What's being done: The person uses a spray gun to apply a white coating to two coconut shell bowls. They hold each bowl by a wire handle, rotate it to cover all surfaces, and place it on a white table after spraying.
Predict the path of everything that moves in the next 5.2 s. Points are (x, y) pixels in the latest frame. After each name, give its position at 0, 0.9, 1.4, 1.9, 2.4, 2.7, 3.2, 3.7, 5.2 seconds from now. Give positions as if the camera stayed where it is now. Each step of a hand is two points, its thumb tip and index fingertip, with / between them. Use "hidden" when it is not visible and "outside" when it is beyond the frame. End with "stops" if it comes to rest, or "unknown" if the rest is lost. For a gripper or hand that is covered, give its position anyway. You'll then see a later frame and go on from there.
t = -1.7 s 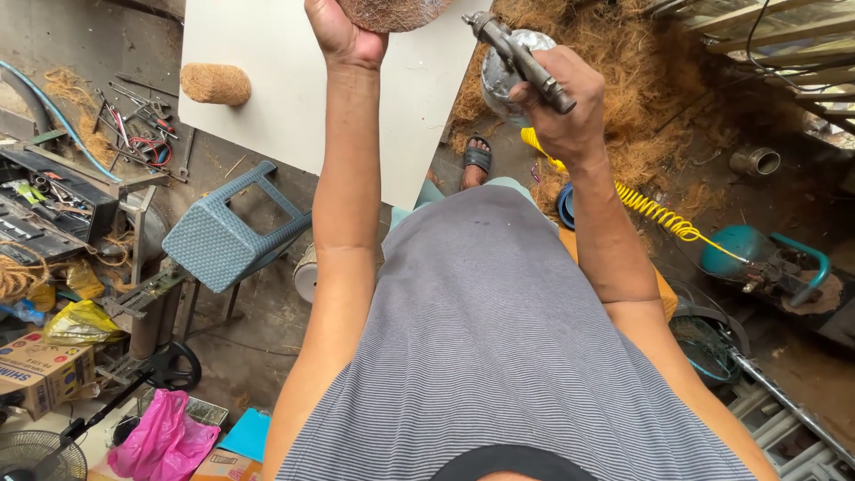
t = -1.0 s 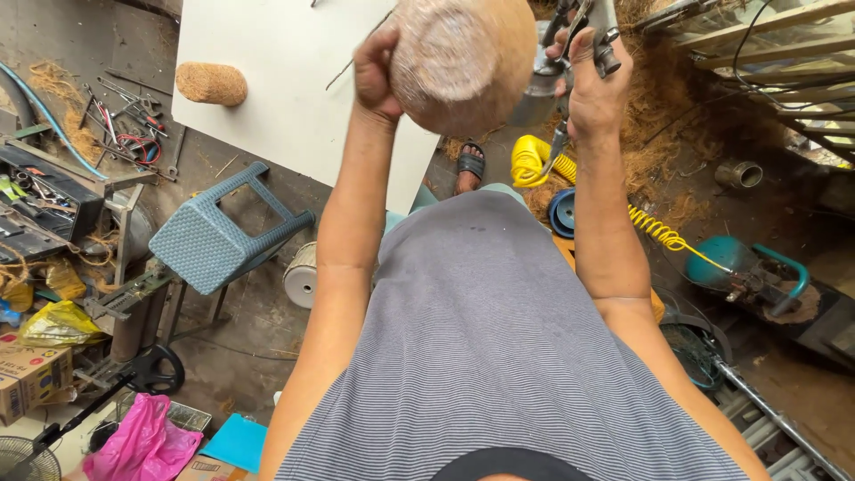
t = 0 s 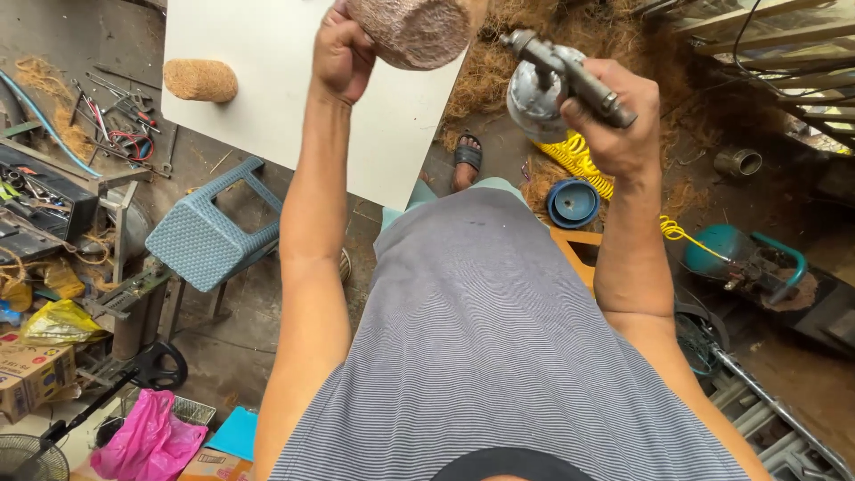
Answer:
wide coconut fiber bowl: (417, 27) (403, 29) (413, 35) (423, 30) (435, 37) (425, 35) (421, 40) (417, 41) (462, 48)
metal spray gun with paint cup: (556, 80) (549, 78) (555, 74) (535, 81) (540, 79) (549, 79) (551, 88) (544, 101) (539, 100)
left hand: (369, 44)/(366, 20) (352, 46)/(350, 6) (363, 48)/(355, 25) (387, 43)/(382, 29) (397, 49)/(396, 47) (392, 50)/(381, 44) (382, 34)/(386, 9) (365, 17)/outside (428, 41)/(441, 35)
right hand: (562, 101)/(565, 81) (553, 94)/(557, 71) (556, 84)/(561, 63) (533, 94)/(539, 78) (537, 88)/(538, 75) (549, 86)/(546, 67) (548, 93)/(550, 66) (541, 107)/(541, 96) (530, 101)/(538, 97)

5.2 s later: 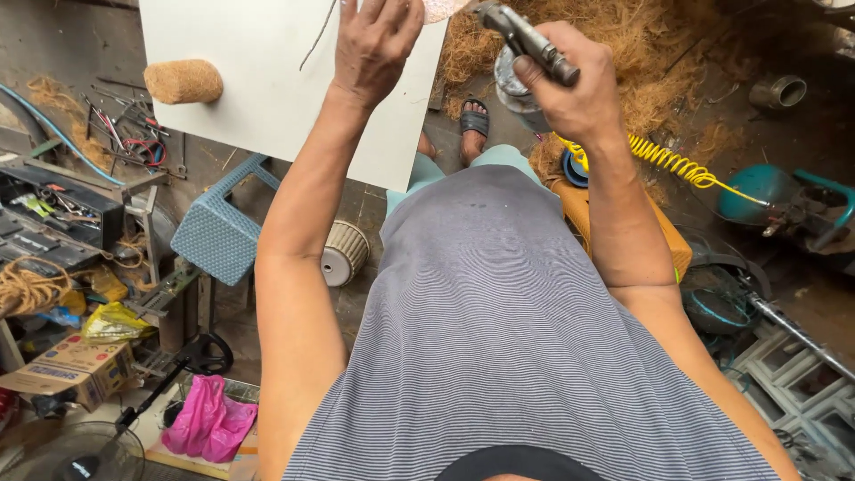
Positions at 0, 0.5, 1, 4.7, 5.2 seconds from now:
wide coconut fiber bowl: (438, 8) (503, 37) (489, 81) (279, 229) (277, 315)
metal spray gun with paint cup: (526, 56) (610, 16) (589, 40) hidden hidden
left hand: (401, 7)/outside (478, 82)/(492, 74) (435, 65)/(447, 49) (290, 272)/(296, 247) (297, 337)/(305, 312)
right hand: (515, 60)/(526, 52) (573, 5)/outside (555, 8)/(589, 53) outside (225, 310)/(244, 303)

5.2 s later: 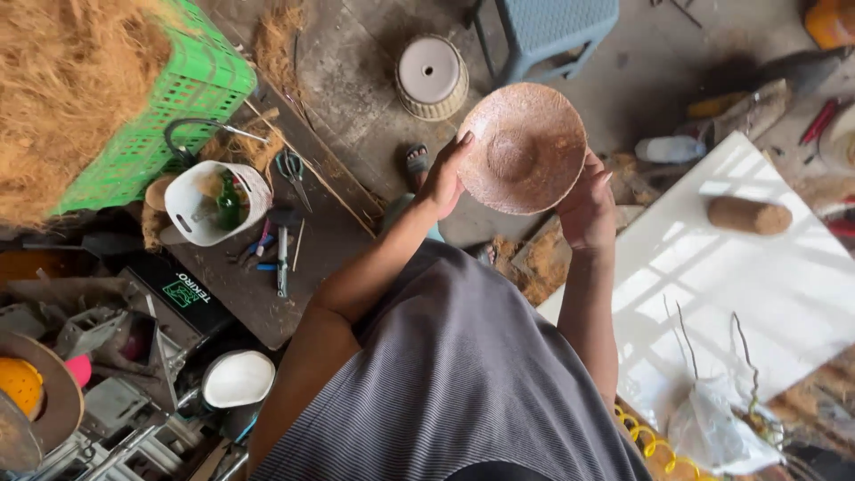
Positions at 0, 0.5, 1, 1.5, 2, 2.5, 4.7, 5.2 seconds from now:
wide coconut fiber bowl: (521, 148) outside outside outside outside outside outside outside
left hand: (470, 137)/(469, 126) outside outside outside outside outside unknown
right hand: (612, 172)/(571, 139) outside outside outside outside outside (399, 285)/(401, 293) (535, 350)/(539, 352)

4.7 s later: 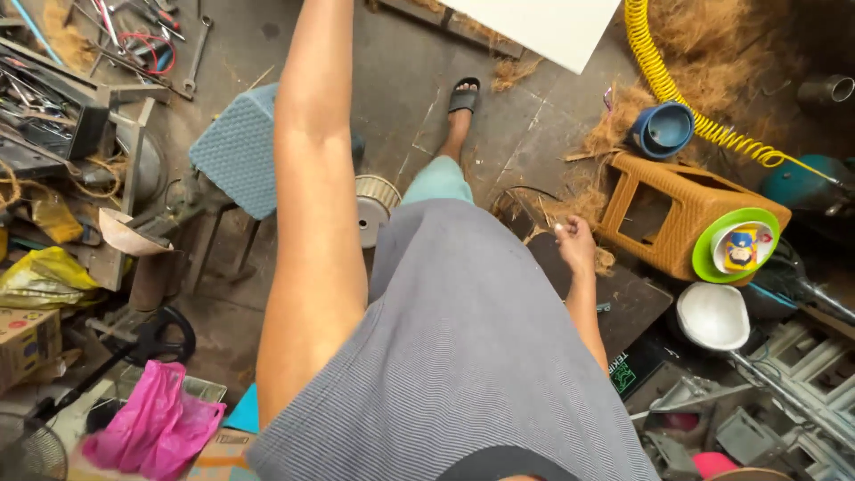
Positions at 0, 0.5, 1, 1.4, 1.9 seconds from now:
right hand: (559, 233)/(568, 225) (606, 76)/(610, 61) outside outside outside

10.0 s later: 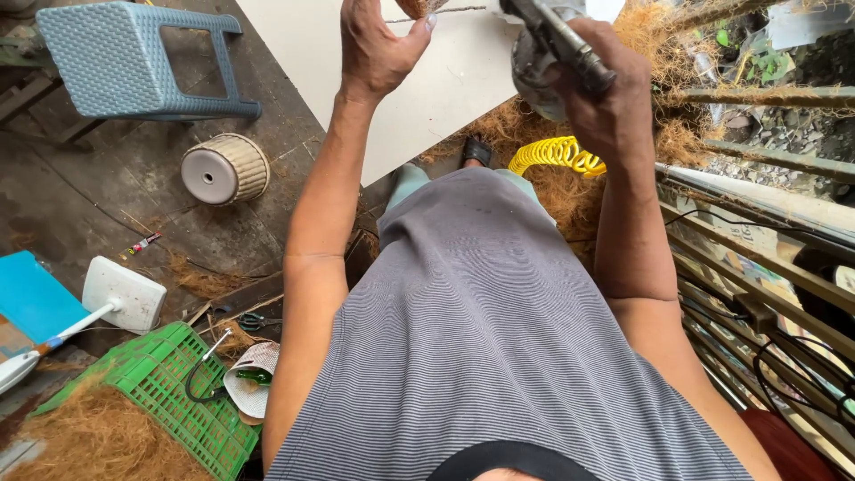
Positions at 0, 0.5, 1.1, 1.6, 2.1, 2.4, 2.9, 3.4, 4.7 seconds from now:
metal spray gun with paint cup: (553, 48) (560, 46) (560, 46) (559, 67) (623, 59) (629, 63) (643, 68) (629, 74) (603, 73)
cylindrical coconut fiber pot: hidden hidden (429, 7) (459, 3) (471, 7) (483, 13) (571, 47) (588, 53) hidden
right hand: (555, 62)/(556, 37) (563, 61)/(558, 37) (559, 57)/(556, 37) (557, 88)/(553, 62) (624, 61)/(627, 42) (628, 67)/(633, 44) (662, 38)/(660, 38) (652, 27)/(655, 25) (590, 89)/(593, 83)

